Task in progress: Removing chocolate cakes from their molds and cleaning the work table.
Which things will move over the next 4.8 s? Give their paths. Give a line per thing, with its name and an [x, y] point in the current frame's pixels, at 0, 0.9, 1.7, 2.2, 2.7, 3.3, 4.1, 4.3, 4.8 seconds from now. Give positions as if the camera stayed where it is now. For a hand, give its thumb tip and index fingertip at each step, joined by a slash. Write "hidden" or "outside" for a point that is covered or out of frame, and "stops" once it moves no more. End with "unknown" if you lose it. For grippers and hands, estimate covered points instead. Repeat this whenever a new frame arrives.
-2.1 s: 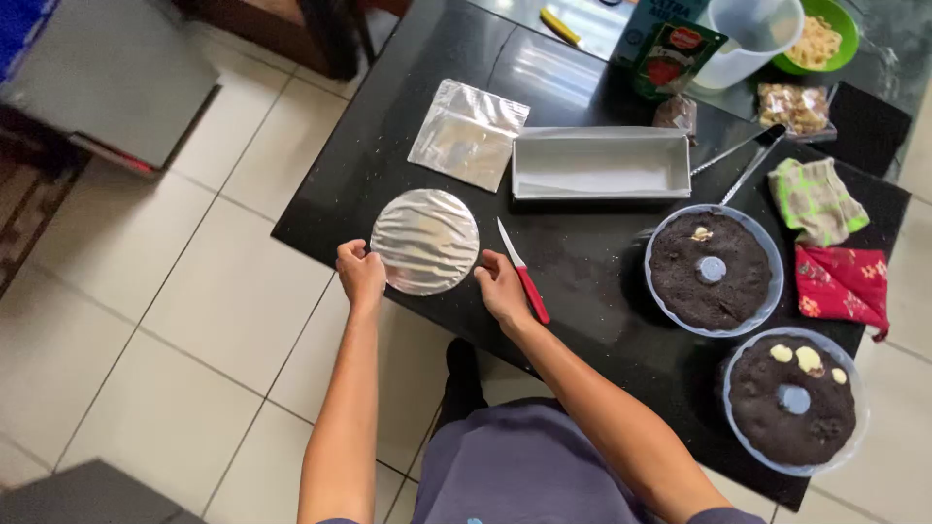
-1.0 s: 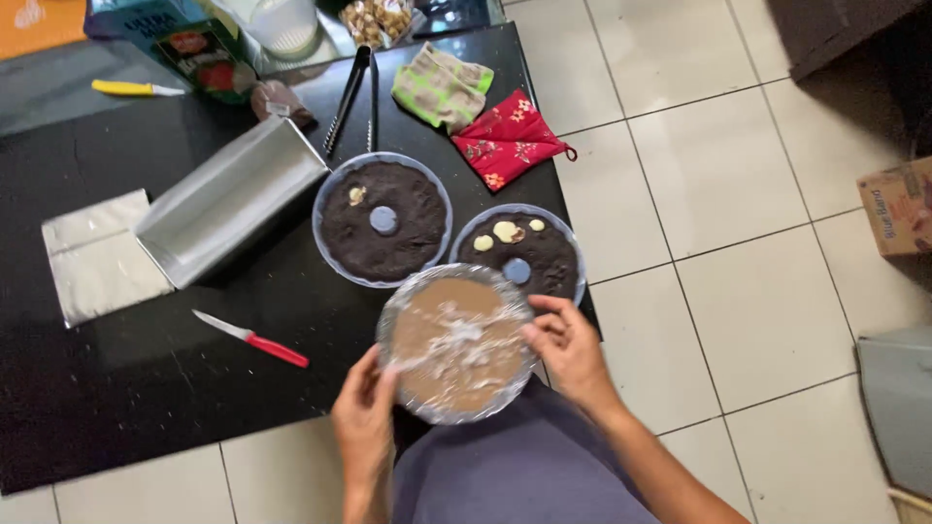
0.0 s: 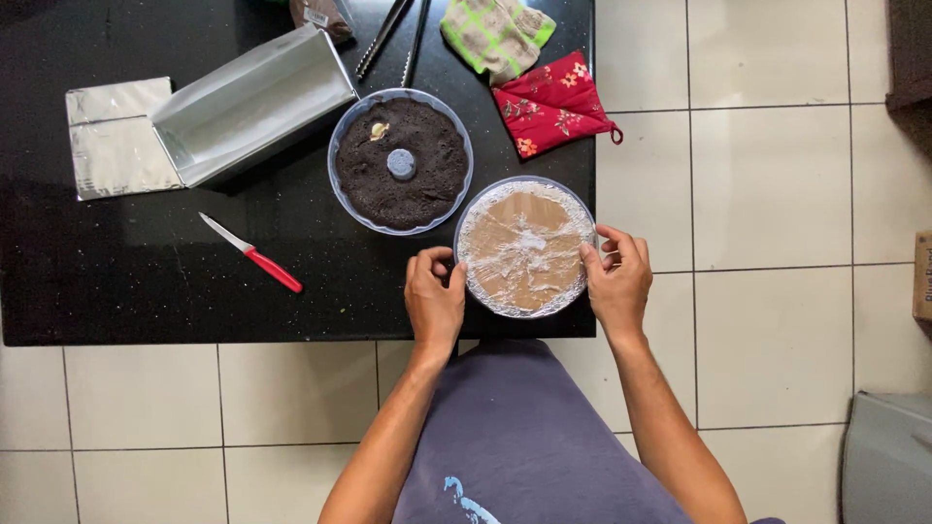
round foil-covered cake board: [526, 249] [527, 244] [532, 245] [545, 240] [534, 242] [577, 253] [587, 257] [591, 256] [607, 256]
blue bundt mold with chocolate cake: [524, 245] [524, 245] [524, 245] [524, 245] [534, 241] [578, 252] [586, 254] [590, 253] [607, 253]
red floral pot holder: [552, 105] [552, 105] [554, 107] [610, 121] [607, 178] [671, 183] [648, 264] [654, 257] [674, 263]
left hand: [461, 264]/[447, 257] [527, 282]/[522, 236] [573, 255]/[553, 205] [492, 300]/[459, 294] [449, 288]/[468, 269] [494, 287]/[494, 276] [501, 269]/[524, 268] [512, 271]/[529, 271] [532, 276]/[545, 275]
right hand: [584, 248]/[597, 230] [548, 268]/[553, 232] [612, 133]/[624, 118] [627, 135]/[619, 121] [632, 177]/[606, 176] [695, 186]/[665, 190] [641, 229]/[607, 242] [648, 227]/[611, 241] [665, 239]/[627, 246]

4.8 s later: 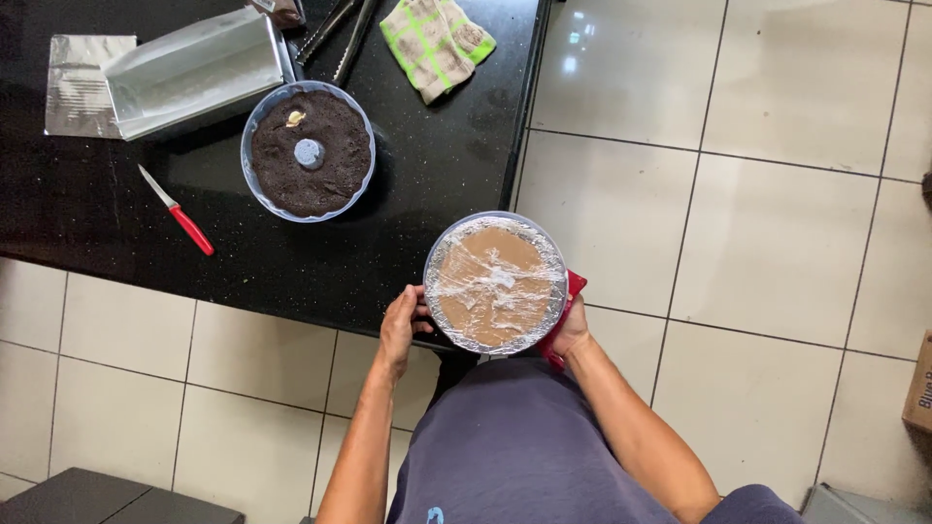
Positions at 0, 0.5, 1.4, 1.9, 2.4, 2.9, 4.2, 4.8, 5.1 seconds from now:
round foil-covered cake board: [497, 284] [497, 285] [490, 283] [491, 257] hidden hidden hidden hidden hidden
blue bundt mold with chocolate cake: [497, 281] [497, 282] [489, 281] [493, 256] outside outside [306, 333] [326, 304] [343, 288]
red floral pot holder: [568, 306] [569, 307] [560, 301] [580, 269] outside outside [278, 379] [307, 339] [322, 327]
left hand: [409, 288]/[433, 290] [459, 299]/[440, 270] [532, 293]/[506, 244] [542, 273]/[511, 214] [132, 280]/outside outside [310, 386]/[324, 335] [314, 356]/[339, 318] [337, 339]/[345, 329]
right hand: [562, 280]/[527, 278] [570, 278]/[527, 277] [550, 267]/[505, 254] [564, 234]/[511, 216] unknown

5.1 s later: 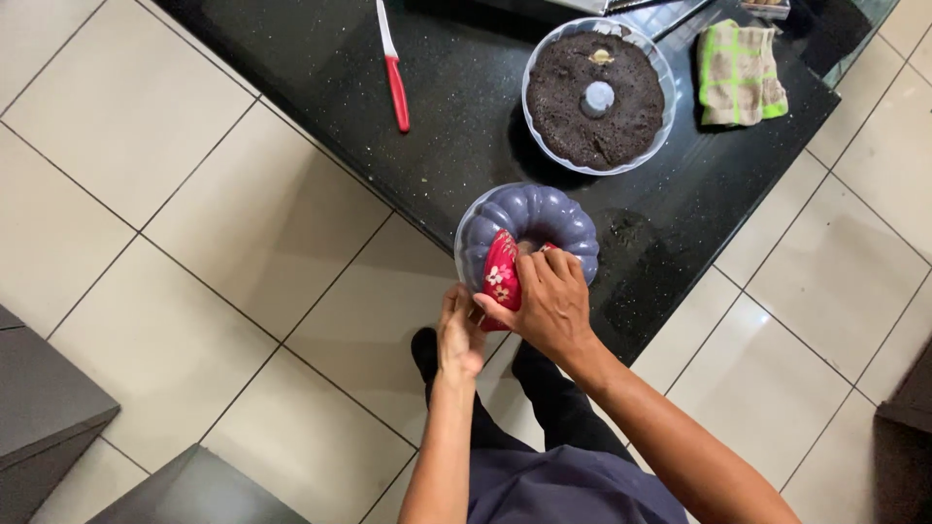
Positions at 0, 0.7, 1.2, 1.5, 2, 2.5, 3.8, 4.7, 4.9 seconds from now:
red floral pot holder: [501, 277] [613, 278] [691, 180] stops
left hand: [460, 291]/[468, 285] [460, 283]/[464, 277] [452, 284]/[447, 273] [486, 326]/[452, 225] [498, 318]/[469, 219] [432, 263]/[434, 260] [445, 252]/[448, 250] stops
right hand: [481, 298]/[522, 249] [624, 291]/[645, 274] [675, 209]/[735, 171] [558, 341]/[624, 247] [540, 328]/[606, 240] [606, 319]/[593, 325] [536, 321]/[531, 321] [594, 263]/[588, 267] [592, 262]/[587, 269]

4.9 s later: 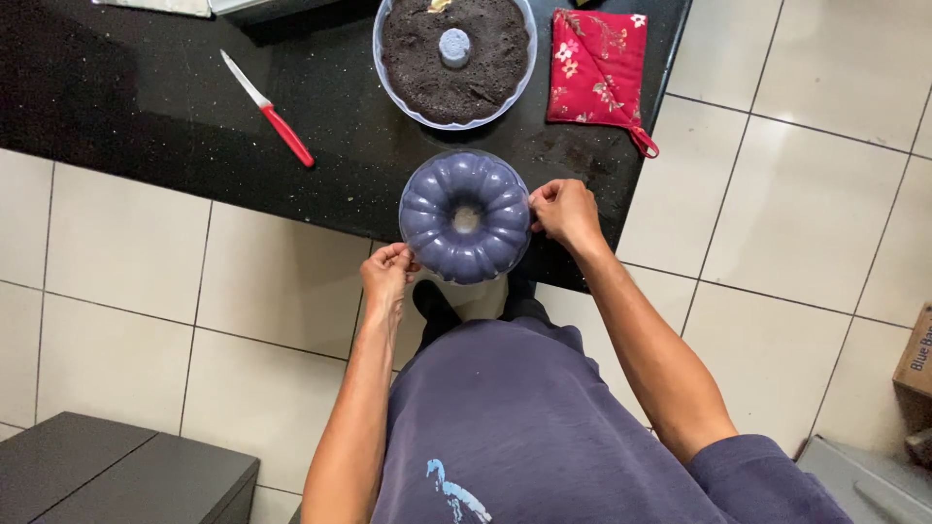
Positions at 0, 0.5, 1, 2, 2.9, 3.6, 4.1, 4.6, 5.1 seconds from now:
left hand: [407, 249]/[408, 247] [409, 251]/[413, 248] [411, 251]/[416, 249] [411, 252]/[415, 251] [406, 250]/[410, 249] [406, 251]/[411, 250] [409, 251]/[415, 248] [410, 251]/[415, 249] [386, 203]/[381, 197]
right hand: [533, 197]/[533, 205] [533, 195]/[536, 202] [535, 191]/[538, 202] [532, 198]/[536, 206] [559, 207]/[536, 206] [490, 218]/[494, 184] [417, 210]/[431, 163] [493, 193]/[497, 163] [522, 277]/[521, 277]

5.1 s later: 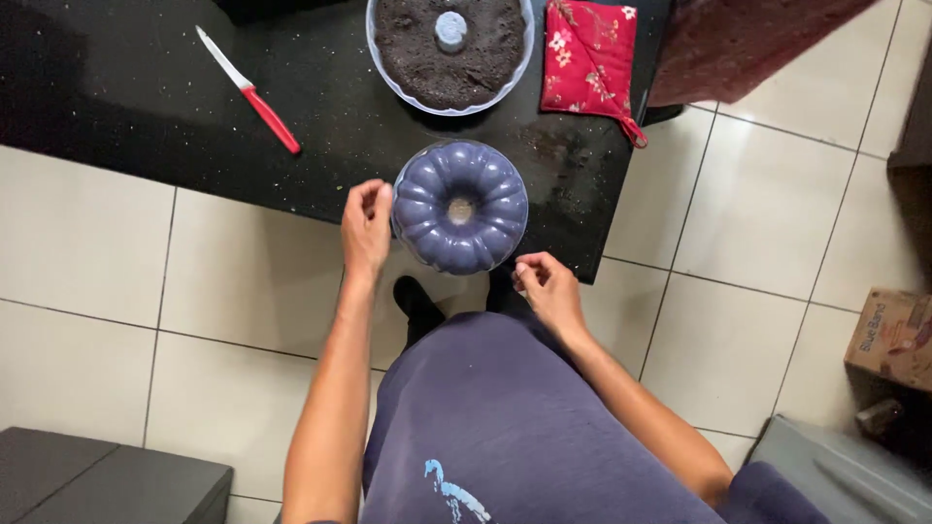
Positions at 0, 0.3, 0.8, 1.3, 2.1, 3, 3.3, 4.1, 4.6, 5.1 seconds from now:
left hand: [383, 191]/[377, 185] [427, 178]/[399, 176] [429, 176]/[411, 189] [433, 170]/[405, 193] [398, 155]/[361, 157] [397, 239]/[412, 241] [403, 237]/[413, 237] [387, 239]/[426, 240] [378, 210]/[397, 206] [392, 213]/[399, 206]
right hand: [521, 265]/[519, 266] [516, 260]/[508, 260] [522, 253]/[507, 261] [516, 243]/[500, 264] [533, 242]/[529, 254] [536, 182]/[527, 193] [527, 179]/[534, 197] [529, 261]/[496, 271] [526, 242]/[508, 229] [518, 245]/[505, 243]

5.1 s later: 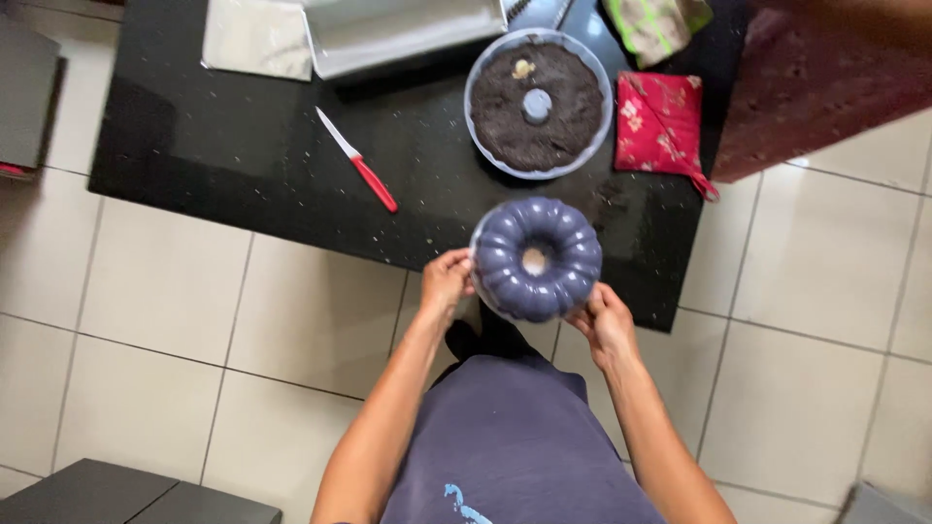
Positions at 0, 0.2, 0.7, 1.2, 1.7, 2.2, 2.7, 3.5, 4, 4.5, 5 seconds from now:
blue bundt mold with chocolate cake: [534, 261] [536, 264] [380, 231] [217, 156] [190, 140] [162, 131] [163, 129] [161, 125] [210, 149] [213, 149] [203, 144]
left hand: [470, 259]/[476, 252] [468, 265]/[475, 258] [313, 259]/[323, 247] [158, 160]/[170, 154] [120, 137]/[128, 131] [134, 198]/[106, 91] [132, 194]/[103, 81] [98, 134]/[82, 94] [141, 150]/[157, 156] [151, 146]/[157, 161] [128, 116]/[142, 125]
right hand: [594, 290]/[580, 287] [593, 290]/[579, 288] [447, 242]/[436, 243] [274, 182]/[262, 180] [258, 165]/[261, 176] [181, 206]/[211, 108] [181, 200]/[212, 108] [196, 166]/[237, 124] [261, 148]/[265, 156] [265, 151]/[271, 160] [263, 150]/[274, 159]

